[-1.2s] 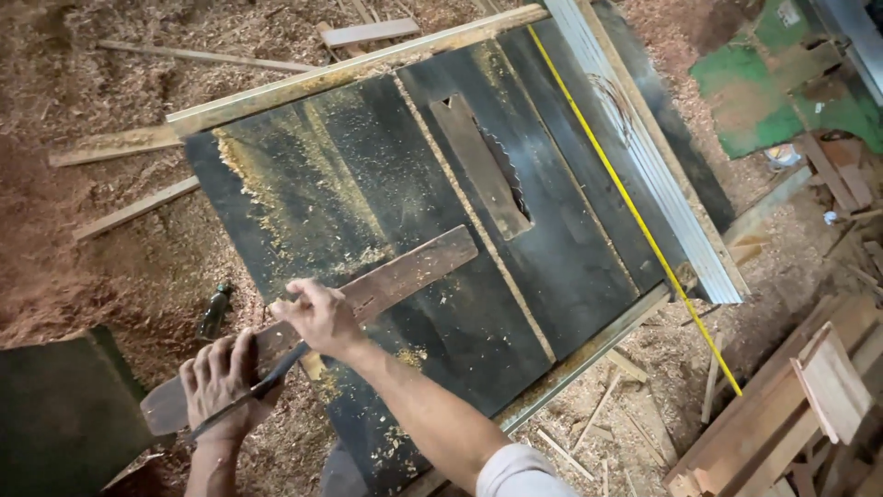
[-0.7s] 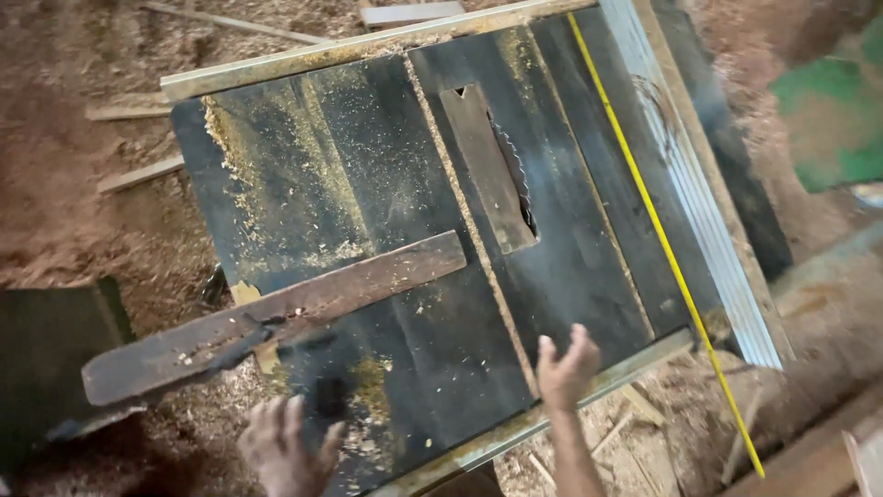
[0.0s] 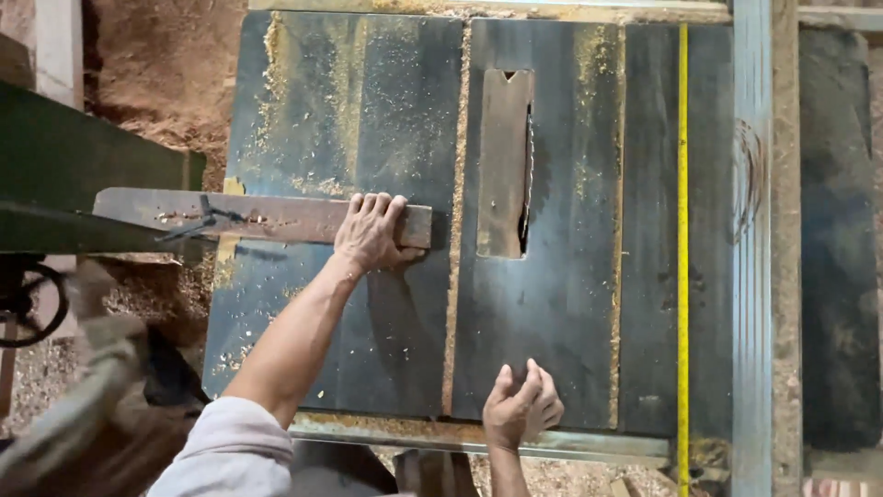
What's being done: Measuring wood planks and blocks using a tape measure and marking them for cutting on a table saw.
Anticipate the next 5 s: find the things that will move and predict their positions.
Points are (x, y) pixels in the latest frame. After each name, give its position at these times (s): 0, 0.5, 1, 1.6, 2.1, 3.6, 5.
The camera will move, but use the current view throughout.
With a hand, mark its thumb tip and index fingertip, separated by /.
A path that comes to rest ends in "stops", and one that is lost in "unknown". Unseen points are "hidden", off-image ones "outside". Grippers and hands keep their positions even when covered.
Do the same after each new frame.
dark brown wooden plank: (265, 218) (251, 224) (233, 227) (234, 251) (234, 251) (261, 232) (236, 218)
left hand: (419, 256)/(402, 202) (421, 255)/(397, 202) (418, 257)/(385, 216) (429, 401)/(415, 365) (414, 414)/(403, 382) (447, 259)/(406, 205) (202, 224)/(189, 183)
right hand: (509, 368)/(530, 363) (498, 373)/(518, 367) (497, 369)/(516, 363) (492, 410)/(508, 396) outside (548, 380)/(562, 375) (207, 247)/(186, 213)

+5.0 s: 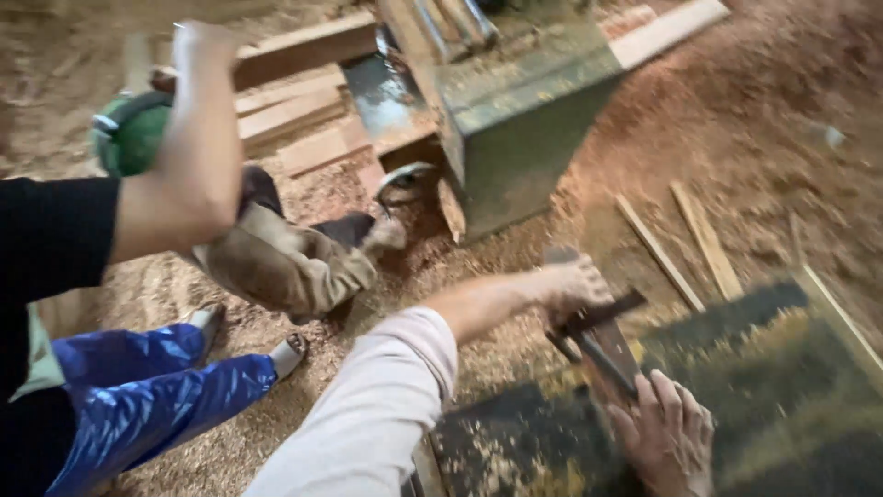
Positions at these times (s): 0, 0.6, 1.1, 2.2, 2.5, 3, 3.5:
dark brown wooden plank: (610, 370) (617, 371) (626, 396) (644, 411) stops
left hand: (565, 315)/(608, 301) (558, 338)/(613, 299) (559, 317)/(617, 303) outside outside outside outside
right hand: (615, 408)/(640, 378) (630, 405)/(633, 379) (620, 356)/(642, 381) outside outside outside outside

